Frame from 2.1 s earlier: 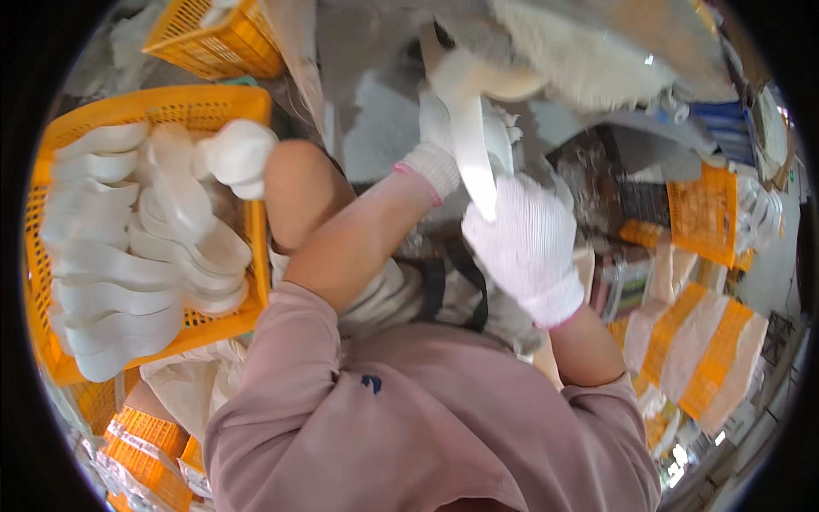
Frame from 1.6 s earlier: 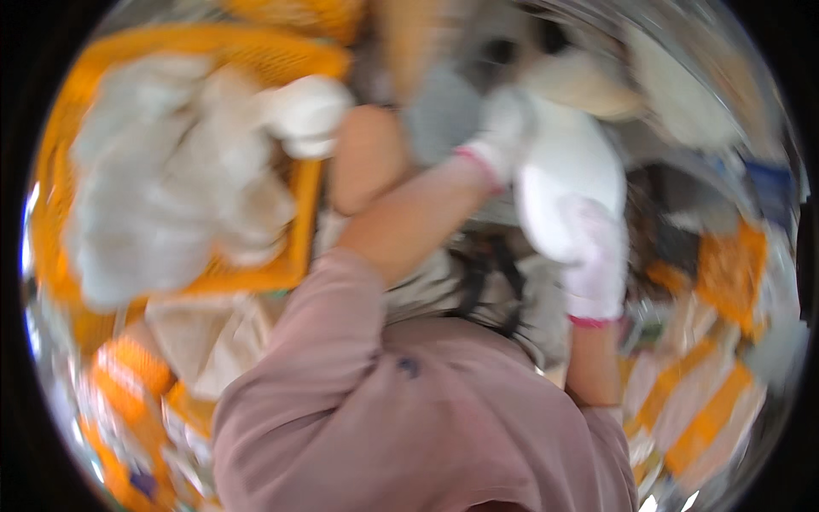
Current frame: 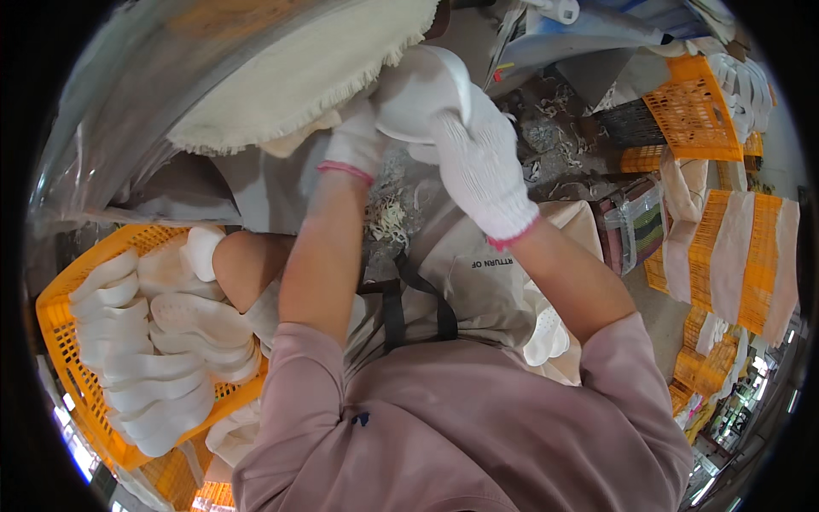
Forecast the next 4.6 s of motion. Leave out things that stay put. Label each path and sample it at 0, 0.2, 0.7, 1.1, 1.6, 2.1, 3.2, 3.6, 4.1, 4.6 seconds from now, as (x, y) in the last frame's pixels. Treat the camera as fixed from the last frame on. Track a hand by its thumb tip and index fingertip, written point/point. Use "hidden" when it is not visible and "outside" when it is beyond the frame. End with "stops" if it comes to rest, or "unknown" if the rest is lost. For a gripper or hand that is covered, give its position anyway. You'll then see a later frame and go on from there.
white shoe sole: (420, 96) (370, 128) (471, 129) (363, 138) (392, 169) (357, 142) (363, 151) (376, 170) (421, 203) (396, 217)
left hand: (369, 75)/(384, 69) (317, 141)/(308, 139) (418, 95)/(416, 92) (352, 135)/(343, 136) (337, 114)/(399, 109) (345, 123)/(364, 108) (333, 110)/(355, 103) (310, 109)/(359, 90) (320, 135)/(358, 111) (306, 150)/(340, 124)
right hand: (451, 133)/(448, 117) (413, 92)/(420, 92) (458, 138)/(491, 86) (405, 67)/(424, 70) (418, 214)/(393, 188) (339, 175)/(337, 151) (325, 187)/(347, 143) (379, 219)/(380, 193) (451, 264)/(443, 224) (409, 284)/(410, 244)

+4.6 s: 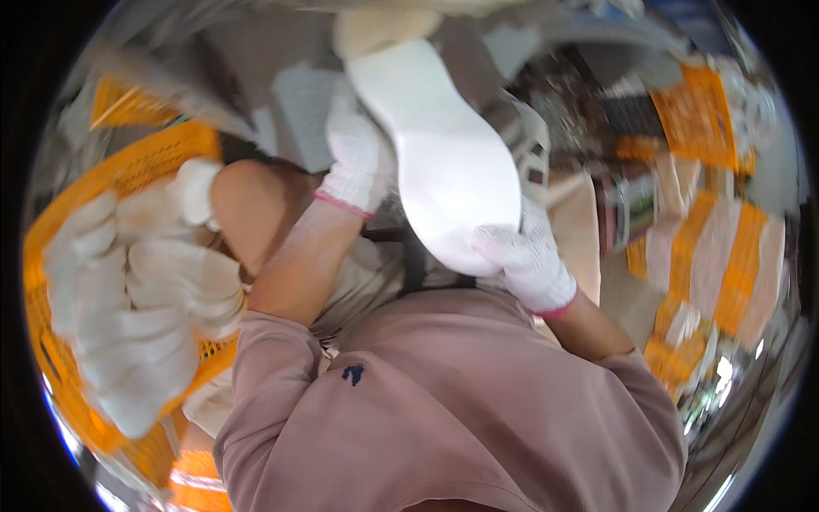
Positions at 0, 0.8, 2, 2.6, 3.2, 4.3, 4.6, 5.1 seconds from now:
white shoe sole: (442, 156) (548, 286) hidden hidden hidden hidden hidden hidden
white shoe sole: (196, 191) hidden (397, 261) (539, 110) (406, 102) (446, 100) (414, 98) (438, 151)
left hand: (353, 75)/(392, 57) (189, 189)/(182, 165) (442, 207)/(420, 183) (476, 48)/(479, 42) (401, 100)/(391, 88) (407, 43)/(453, 47) (360, 50)/(395, 44) (385, 42)/(432, 57)
right hand: (467, 219)/(459, 183) (540, 273)/(550, 257) (461, 219)/(463, 169) (556, 153)/(564, 129) (467, 24)/(473, 41) (472, 153)/(455, 125) (423, 139)/(417, 108) (401, 154)/(404, 115)

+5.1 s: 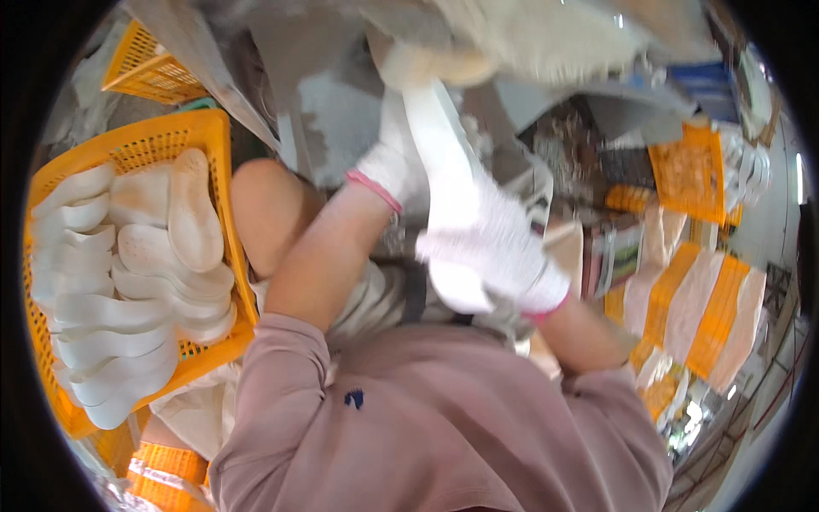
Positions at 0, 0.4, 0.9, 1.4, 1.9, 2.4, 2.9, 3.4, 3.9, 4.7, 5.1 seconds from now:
white shoe sole: (450, 186) (444, 155) (424, 100) (459, 167) (521, 150) hidden hidden hidden hidden hidden hidden
white shoe sole: (195, 211) (195, 211) (195, 211) (195, 211) (195, 211) (168, 216) (555, 187) (448, 91) (507, 145) (513, 101) (431, 115)
left hand: (415, 66)/(457, 90) (383, 82)/(437, 87) (376, 81)/(434, 73) (393, 84)/(450, 85) (368, 148)/(374, 132) (167, 234)/(162, 219) (516, 125)/(522, 124) (390, 82)/(371, 77) (497, 95)/(490, 89) (494, 81)/(500, 78) (365, 59)/(429, 61)
right hand: (422, 187)/(427, 147) (429, 215)/(455, 163) (401, 145)/(420, 107) (469, 242)/(485, 226) (532, 250)/(533, 231) (525, 255)/(529, 229) (576, 248)/(592, 219) (520, 89)/(518, 87) (527, 127)/(532, 101) (525, 171)/(518, 127) (443, 170)/(444, 131)

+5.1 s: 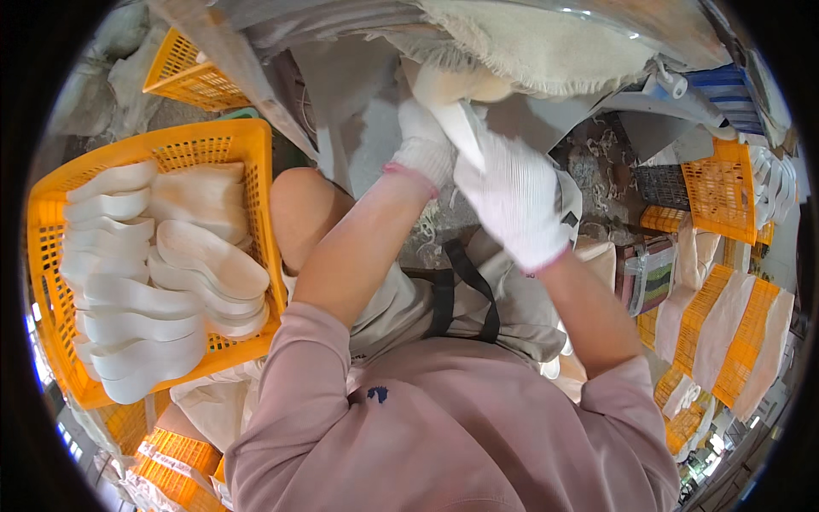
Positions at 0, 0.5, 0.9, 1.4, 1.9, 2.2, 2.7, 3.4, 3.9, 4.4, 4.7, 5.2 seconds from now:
white shoe sole: (461, 131) (485, 192) (473, 187) (481, 171) (468, 144) (452, 111) (468, 134) (505, 210) hidden hidden hidden hidden
white shoe sole: hidden hidden hidden hidden hidden hidden hidden hidden (182, 255) (117, 261) (129, 256) (129, 256)
white shoe sole: hidden hidden hidden hidden hidden hidden hidden hidden hidden hidden (223, 199) (209, 188)
left hand: (397, 76)/(458, 78) (467, 103)/(487, 110) (435, 96)/(481, 108) (457, 110)/(516, 123) (422, 85)/(463, 86) (402, 81)/(457, 87) (435, 91)/(466, 90) (420, 113)/(471, 105) (158, 261)/(140, 258) (162, 266)/(127, 285) (239, 214)/(200, 180) (220, 187)/(180, 175)
right hand: (471, 184)/(472, 146) (442, 173)/(448, 139) (452, 230)/(475, 161) (478, 239)/(479, 180) (447, 170)/(474, 128) (430, 153)/(464, 120) (467, 186)/(468, 150) (536, 247)/(523, 224) (584, 254)/(587, 236) (583, 225)/(581, 206) (573, 235)/(578, 218) (556, 248)/(562, 222)

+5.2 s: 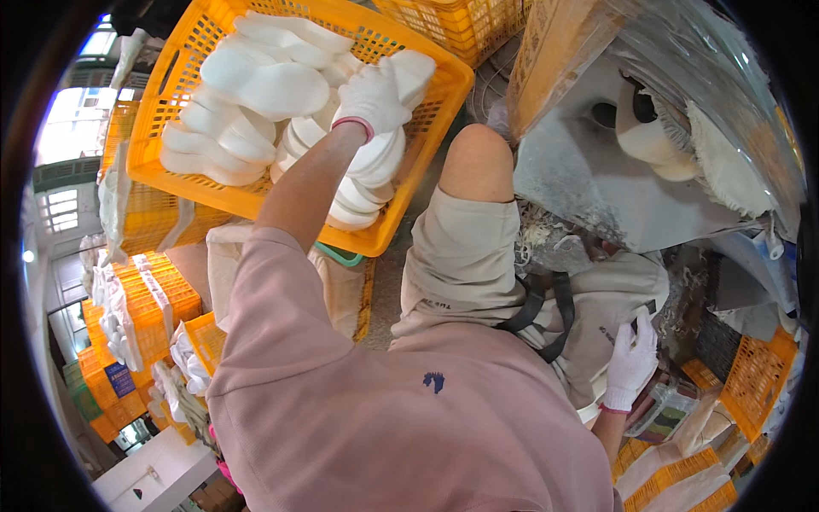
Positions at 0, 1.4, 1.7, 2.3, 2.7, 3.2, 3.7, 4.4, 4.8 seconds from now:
white shoe sole: (394, 92) (581, 337) (632, 339) (607, 322) (647, 297) (687, 284) (621, 207) (614, 183) (660, 214)
left hand: (405, 99)/(375, 66) (574, 364)/(581, 361) (602, 333)/(607, 306) (601, 215)/(591, 213) (594, 290)/(606, 246) (678, 200)/(685, 200) (616, 197)/(612, 186) (585, 170)/(581, 163) (647, 189)/(658, 201)
right hand: (628, 325)/(644, 308) (627, 299)/(596, 291) (653, 318)/(636, 303) (630, 320)/(626, 315) (664, 313)/(666, 300) (672, 319)/(696, 307) (692, 192)/(692, 192) (696, 179)/(690, 188) (634, 271)/(643, 244)

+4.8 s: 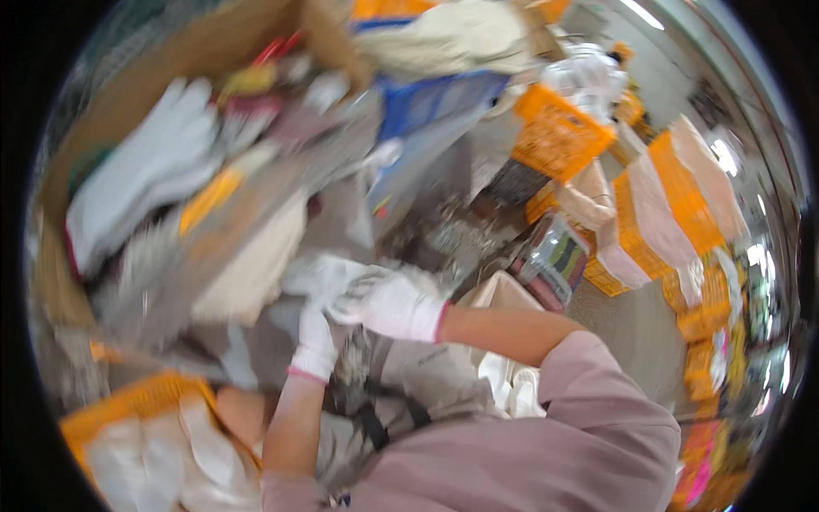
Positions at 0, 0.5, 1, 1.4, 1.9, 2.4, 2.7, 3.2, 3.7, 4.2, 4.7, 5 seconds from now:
white shoe sole: (330, 282) (308, 315) (315, 343) (296, 312) (302, 316) (343, 339) (348, 325) hidden hidden hidden hidden hidden
white shoe sole: (211, 442) (211, 442) (211, 442) (211, 442) (211, 442) (211, 442) (211, 442) (211, 444) (202, 471) (213, 451) (301, 420) (397, 372)
white shoe sole: hidden hidden hidden hidden hidden hidden hidden hidden (200, 494) outside outside (184, 448)
white shoe sole: hidden hidden hidden hidden hidden hidden hidden hidden (191, 491) (191, 503) (205, 437) (205, 437)
left hand: (310, 283)/(327, 269) (276, 289)/(289, 277) (251, 289)/(280, 268) (253, 288)/(274, 269) (272, 307)/(303, 289) (269, 312)/(291, 289) (269, 309)/(292, 304) (218, 444)/(193, 437) outside/(190, 491) outside outside (196, 443)/(169, 449)
right hand: (364, 331)/(343, 317) (305, 335)/(295, 313) (296, 363)/(283, 342) (298, 350)/(295, 314) (308, 357)/(307, 325) (371, 347)/(368, 329) (409, 333)/(399, 312) (489, 334)/(487, 319) outside/(228, 490) (214, 454)/(208, 437) (358, 424)/(331, 403) (451, 357)/(414, 330)

